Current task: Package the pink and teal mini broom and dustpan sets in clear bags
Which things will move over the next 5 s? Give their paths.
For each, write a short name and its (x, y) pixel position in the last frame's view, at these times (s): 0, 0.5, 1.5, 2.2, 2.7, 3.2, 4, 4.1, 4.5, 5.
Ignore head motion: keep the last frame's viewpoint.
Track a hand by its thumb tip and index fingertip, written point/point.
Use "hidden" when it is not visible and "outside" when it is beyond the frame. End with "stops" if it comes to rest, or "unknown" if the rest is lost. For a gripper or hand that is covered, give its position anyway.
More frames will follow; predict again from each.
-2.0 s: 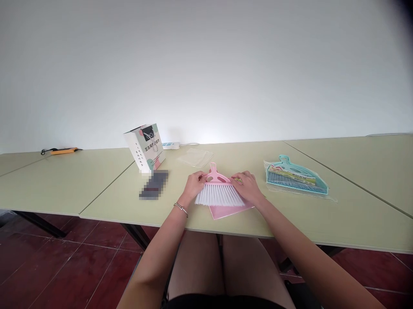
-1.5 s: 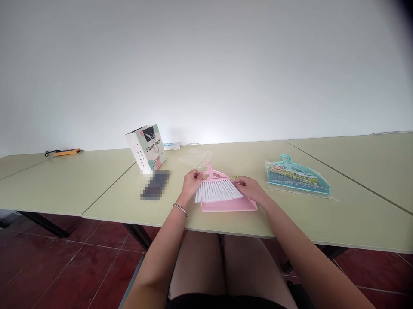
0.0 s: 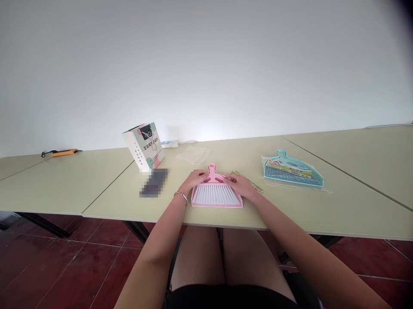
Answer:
pink mini broom with white bristles: (215, 190) (215, 189) (215, 189) (210, 180) (210, 173) (209, 176) (207, 175) (207, 174) (207, 171) (212, 170)
pink dustpan: (216, 191) (216, 190) (216, 190) (211, 180) (211, 173) (210, 176) (210, 175) (211, 175) (211, 174) (215, 174)
yellow-green label card: (248, 182) (248, 182) hidden (240, 176) (240, 177) (241, 178) (220, 173) (217, 174) (211, 177) (215, 177)
left hand: (212, 174)/(206, 180) (217, 167)/(203, 173) (217, 170)/(210, 177) (204, 167)/(201, 170) (200, 163)/(198, 160) (201, 167)/(198, 165) (203, 168)/(199, 167) (202, 168)/(199, 167) (203, 167)/(199, 167) (207, 177)/(203, 168)
right hand: (224, 179)/(223, 180) (225, 179)/(222, 182) (232, 171)/(230, 175) (240, 182)/(248, 179) unknown

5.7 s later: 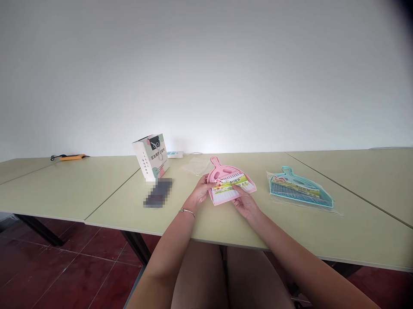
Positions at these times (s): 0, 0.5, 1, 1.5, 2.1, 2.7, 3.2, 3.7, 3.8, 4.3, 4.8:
pink mini broom with white bristles: (226, 179) (227, 179) (223, 184) (225, 184) (223, 182) (223, 183) (222, 182) (218, 186) (219, 187) (217, 188) (220, 184)
pink dustpan: (228, 181) (230, 182) (226, 187) (227, 186) (226, 185) (225, 187) (225, 185) (220, 190) (220, 191) (219, 189) (221, 186)
yellow-green label card: (230, 184) (231, 183) (228, 187) (230, 185) (228, 186) (226, 188) (225, 189) (218, 192) (218, 191) (218, 187) (219, 185)
clear plastic bag: (196, 166) (196, 167) (202, 166) (205, 166) (212, 172) (211, 174) (218, 172) (219, 172) (219, 172) (217, 179) (221, 179)
left hand: (218, 183)/(214, 176) (204, 178)/(204, 179) (203, 176)/(204, 170) (204, 176)/(209, 175) (189, 170)/(184, 168) (207, 176)/(209, 176) (218, 192)/(213, 173) (211, 193)/(211, 177) (211, 193)/(213, 178) (211, 184)/(212, 185) (214, 193)/(214, 187)
right hand: (231, 185)/(235, 181) (233, 187)/(237, 182) (229, 189)/(234, 184) (232, 188)/(235, 184) (230, 189)/(232, 184) (229, 190)/(231, 185) (228, 189)/(231, 184) (232, 185)/(232, 183) (229, 190)/(227, 187) (229, 188)/(232, 189) (234, 186)/(236, 187)

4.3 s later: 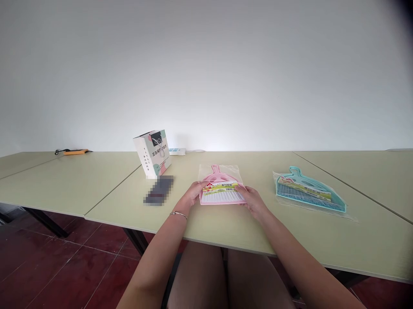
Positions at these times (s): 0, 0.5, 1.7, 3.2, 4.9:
pink mini broom with white bristles: (220, 187) (223, 184) (226, 181) (224, 179) (235, 180)
pink dustpan: (221, 189) (224, 185) (226, 182) (225, 180) (237, 182)
yellow-green label card: (221, 186) (222, 185) (226, 177) (225, 179) (237, 179)
clear plastic bag: (220, 178) (224, 179) (228, 181) (226, 181) (202, 170)
left hand: (213, 183)/(215, 184) (217, 193)/(216, 186) (218, 201)/(210, 173) (212, 187)/(208, 182) (187, 161)/(176, 158)
right hand: (232, 188)/(235, 189) (238, 186)/(240, 187) (243, 190)/(249, 179) (245, 186)/(248, 179) (247, 185)/(251, 182)

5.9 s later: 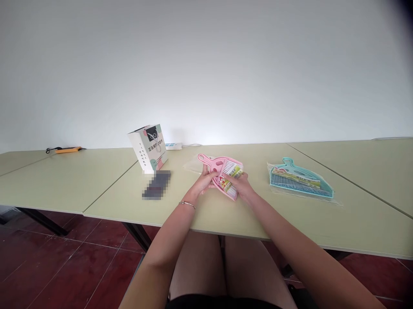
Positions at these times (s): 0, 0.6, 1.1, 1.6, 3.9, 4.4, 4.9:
pink mini broom with white bristles: (224, 172) (219, 165) (215, 159) (222, 170) (220, 174) stops
pink dustpan: (224, 175) (208, 162) (207, 163) (197, 165) (186, 164) stops
teal mini broom: (297, 179) (297, 179) (297, 179) (297, 179) (214, 159) (214, 163) (220, 159)
teal dustpan: (299, 180) (299, 180) (299, 180) (299, 180) (215, 160) (214, 164) (221, 161)
yellow-green label card: (296, 177) (296, 177) (296, 177) (296, 177) (213, 158) (216, 162) (225, 162)
clear plastic bag: (301, 182) (301, 182) (301, 182) (301, 182) (217, 161) (218, 164) (218, 157)
left hand: (220, 171)/(214, 162) (212, 162)/(208, 154) (209, 162)/(207, 154) (196, 165)/(192, 162) (204, 162)/(198, 155) (200, 156)/(200, 162) unknown

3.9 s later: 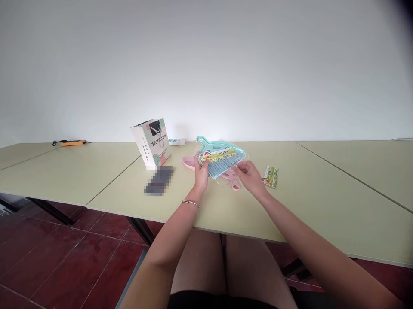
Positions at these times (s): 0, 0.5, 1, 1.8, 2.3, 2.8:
teal mini broom: (219, 157) (220, 161) (227, 157) (225, 163) (235, 161) (217, 162)
teal dustpan: (221, 158) (220, 162) (228, 158) (227, 164) (237, 163) (217, 165)
yellow-green label card: (218, 155) (222, 160) (231, 160) (235, 174) (247, 171) (260, 181)
clear plastic bag: (223, 159) (223, 162) (224, 154) (210, 152) (191, 138) (193, 150)
right hand: (232, 165)/(239, 165) (233, 169)/(235, 167) (233, 169)/(238, 168) (234, 169)/(242, 171) (244, 169)/(250, 168) (266, 160)/(281, 155)

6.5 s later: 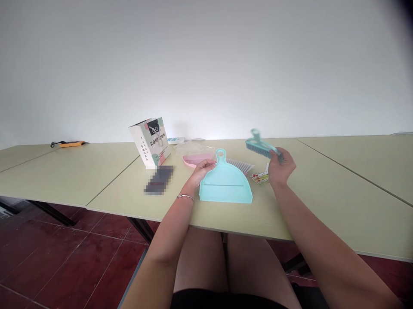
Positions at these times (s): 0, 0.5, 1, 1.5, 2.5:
teal mini broom: hidden (228, 169) (226, 173) (223, 179) (224, 188)
teal dustpan: (225, 182) (225, 187) (227, 186) (225, 180) (226, 190)
left hand: (216, 165)/(216, 163) (215, 165)/(214, 163) (210, 162)/(214, 162) (218, 164)/(214, 162) (221, 167)/(219, 172)

